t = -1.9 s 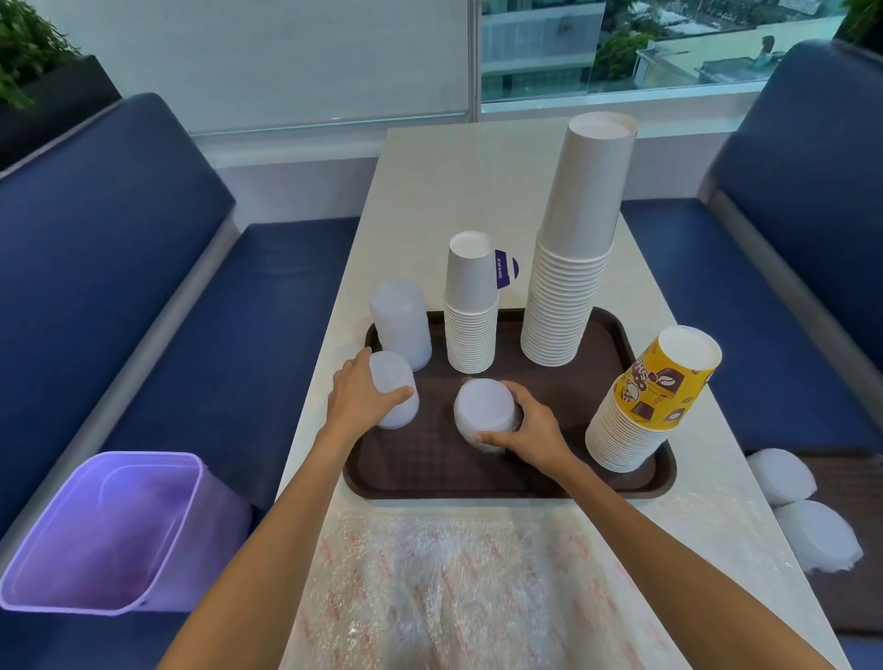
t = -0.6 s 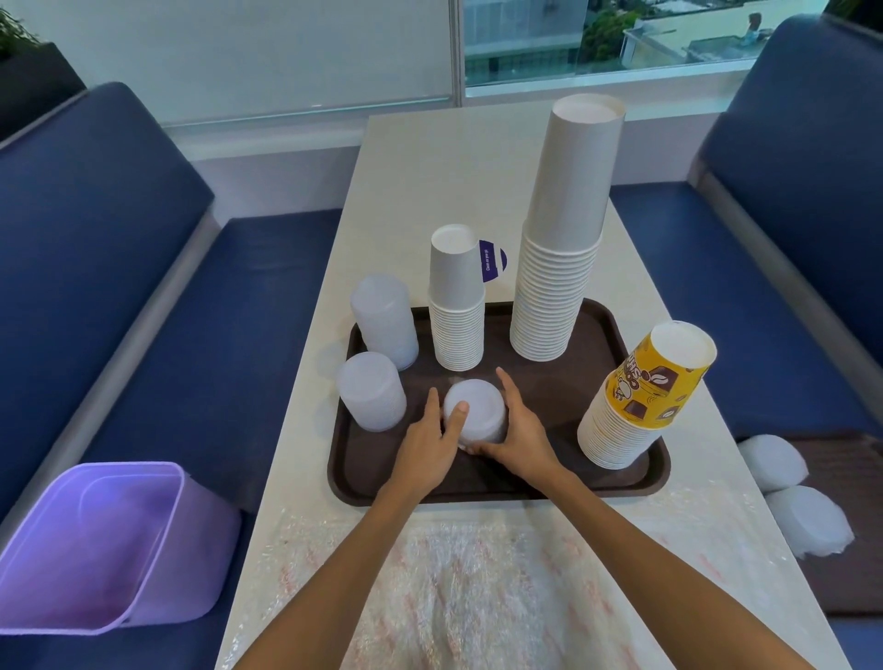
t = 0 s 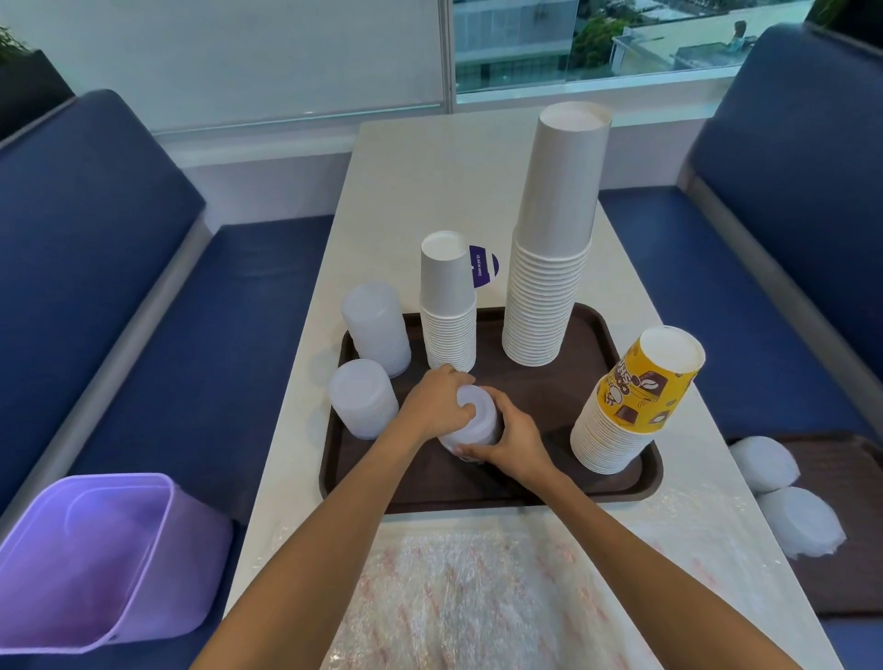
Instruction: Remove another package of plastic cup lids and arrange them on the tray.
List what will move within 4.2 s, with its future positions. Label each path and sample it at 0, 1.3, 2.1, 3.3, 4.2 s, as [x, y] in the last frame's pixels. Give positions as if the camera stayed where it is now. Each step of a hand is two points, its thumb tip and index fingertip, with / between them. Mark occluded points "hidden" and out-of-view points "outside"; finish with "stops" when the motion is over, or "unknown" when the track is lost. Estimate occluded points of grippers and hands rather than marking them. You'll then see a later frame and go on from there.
translucent plastic cup lid: [470, 412] [350, 374] stops
left hand: [471, 402]/[473, 373] [331, 363]/[320, 361] [385, 393]/[340, 348] [447, 413]/[439, 397] [432, 403]/[434, 425]
right hand: [454, 446]/[476, 389] [455, 444]/[479, 380] [452, 438]/[476, 390] [477, 379]/[484, 405] [498, 389]/[477, 415]

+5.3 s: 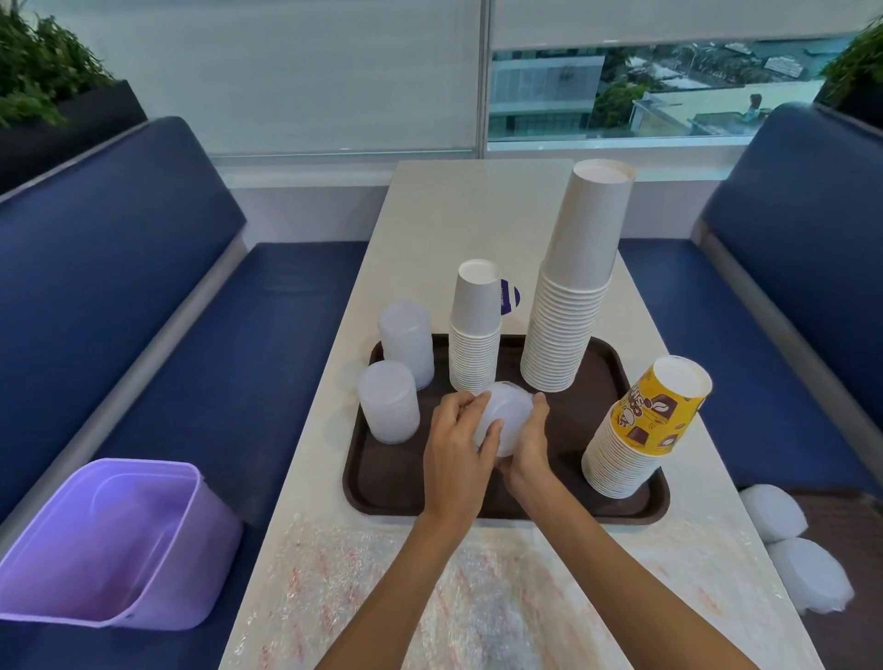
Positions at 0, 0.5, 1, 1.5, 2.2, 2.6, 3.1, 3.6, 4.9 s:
clear plastic lid wrapper: [505, 421] [489, 432] [482, 431] [483, 431] [484, 421] stops
translucent plastic cup lid: [504, 414] [485, 419] [385, 372] [389, 375] [385, 378] [385, 378] [385, 378] hidden hidden
translucent plastic cup lid: hidden hidden [483, 417] [484, 417] [487, 410] [486, 408] [484, 410] [387, 355] [391, 373]
left hand: [498, 417]/[483, 392] [473, 402]/[459, 391] [365, 361]/[353, 359] [410, 371]/[374, 342] [441, 373]/[427, 351] [478, 408]/[465, 386] [480, 406]/[463, 385] [369, 348]/[361, 343] [418, 372]/[379, 344]
right hand: [530, 396]/[498, 409] [509, 398]/[486, 409] [501, 391]/[484, 411] [502, 401]/[488, 414] [514, 382]/[487, 397] [505, 383]/[480, 391] stops

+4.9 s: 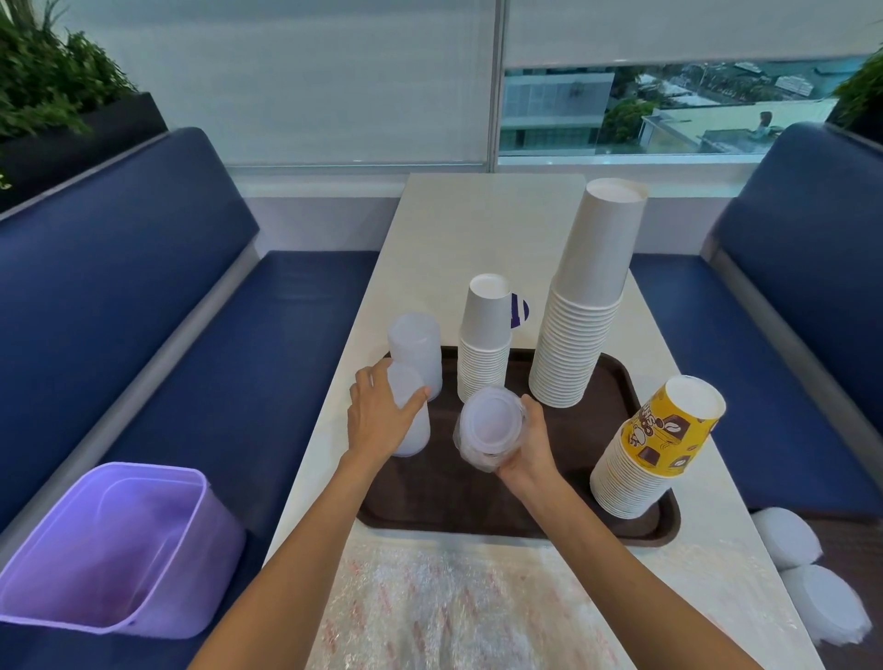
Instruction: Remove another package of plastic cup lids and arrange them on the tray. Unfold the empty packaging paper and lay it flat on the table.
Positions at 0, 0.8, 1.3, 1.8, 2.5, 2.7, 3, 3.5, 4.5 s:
clear plastic lid wrapper: [490, 430] [490, 433] [490, 442] [480, 434] [481, 433] [482, 428] [474, 429] [466, 431] [459, 506]
translucent plastic cup lid: [491, 420] [486, 428] [463, 419] [395, 377] stops
left hand: [426, 385]/[389, 356] [482, 421]/[465, 391] [448, 405]/[439, 389] [375, 366]/[368, 363] [424, 386]/[392, 353] [426, 379]/[404, 348] [469, 405]/[459, 377] [413, 403]/[428, 398] [408, 486]/[415, 492]
right hand: [510, 397]/[487, 405] [505, 400]/[483, 408] [498, 406]/[485, 408] [495, 406]/[483, 407] [495, 403]/[484, 404] [496, 398]/[485, 398] [507, 392]/[475, 400] [484, 414]/[487, 411] [487, 492]/[490, 512]

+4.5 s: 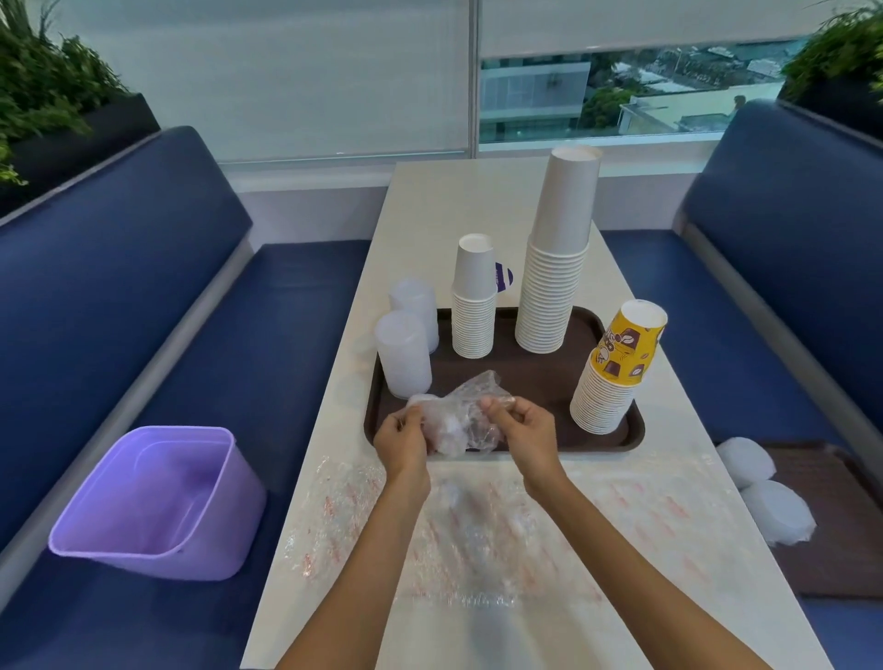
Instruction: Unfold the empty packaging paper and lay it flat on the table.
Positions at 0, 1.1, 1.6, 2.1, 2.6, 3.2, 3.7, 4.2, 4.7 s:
left hand: [416, 409]/[423, 411] [427, 408]/[430, 418] [350, 401]/[371, 398] [351, 458]/[345, 461] [477, 357]/[479, 367] [411, 338]/[420, 348] [401, 353]/[412, 361] [389, 371]/[392, 384] [385, 399]/[381, 391]
right hand: [482, 401]/[485, 417] [505, 413]/[495, 415] [506, 419]/[503, 423] [525, 392]/[512, 393] [491, 387]/[473, 390] [490, 387]/[478, 394] [499, 376]/[496, 376] [496, 378]/[490, 382] [491, 383]/[485, 375]

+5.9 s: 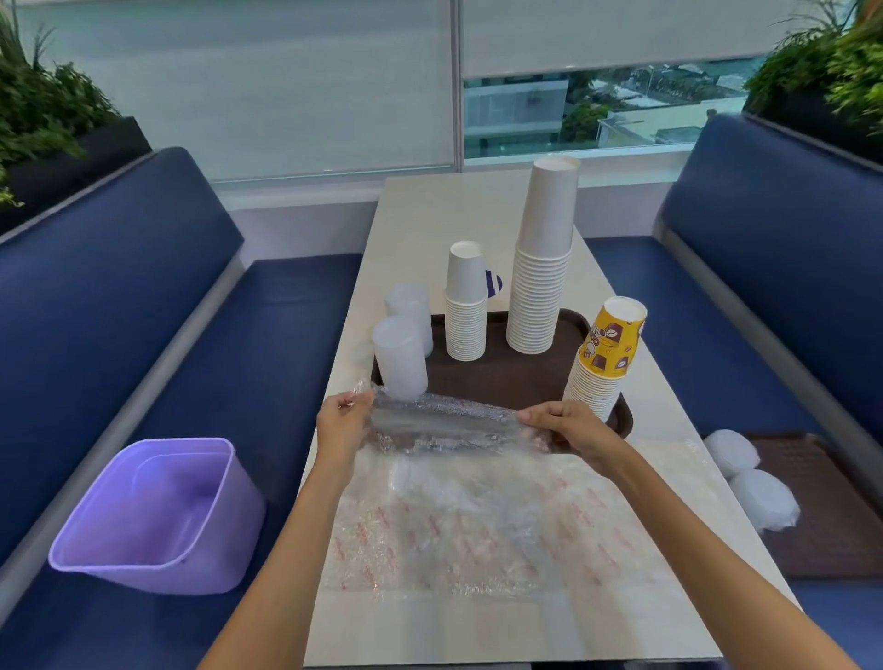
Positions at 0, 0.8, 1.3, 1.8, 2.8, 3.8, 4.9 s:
clear plastic lid wrapper: [448, 435] [465, 460] [467, 459] [469, 480] [477, 477] [464, 472] [482, 538]
left hand: [369, 388]/[363, 396] [377, 431]/[381, 435] [377, 431]/[383, 444] [393, 476]/[398, 488] [388, 473]/[395, 479] [380, 471]/[386, 480] [389, 505]/[383, 516]
right hand: [517, 415]/[515, 422] [550, 415]/[538, 416] [555, 396]/[539, 413] [536, 438]/[536, 449] [559, 459]/[556, 469] [532, 461]/[526, 430] [574, 501]/[581, 522]

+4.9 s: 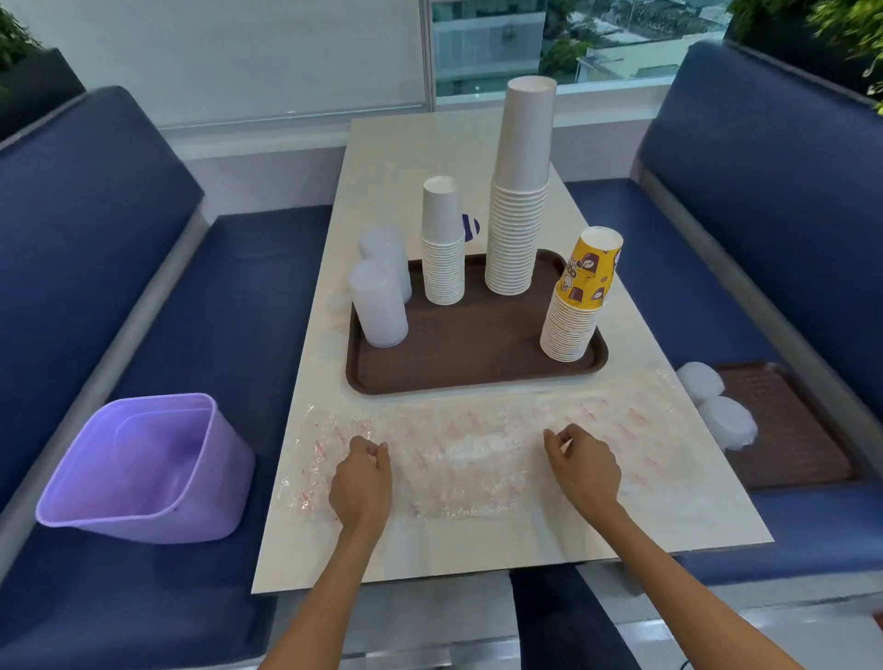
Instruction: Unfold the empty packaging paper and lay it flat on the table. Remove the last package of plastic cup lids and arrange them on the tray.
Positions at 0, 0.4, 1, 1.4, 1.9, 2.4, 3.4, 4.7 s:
clear plastic lid wrapper: [466, 467] [442, 468] [429, 466] [445, 466] [460, 461] [499, 457] hidden hidden
wrapped pack of white lids: [727, 423] [727, 423] [727, 423] [727, 423] [727, 423] [727, 423] [727, 423] [799, 386]
left hand: [375, 443]/[370, 453] [399, 436]/[394, 416] [403, 435]/[401, 416] [430, 444]/[409, 428] [448, 451]/[407, 411] [478, 420]/[473, 393] [781, 358]/[751, 374] [815, 390]/[760, 367]
right hand: [552, 428]/[558, 447] [467, 430]/[467, 410] [433, 423]/[436, 430] [455, 442]/[463, 403] [485, 438]/[496, 394] [529, 395]/[528, 397] [813, 371]/[805, 386] [823, 367]/[814, 378]

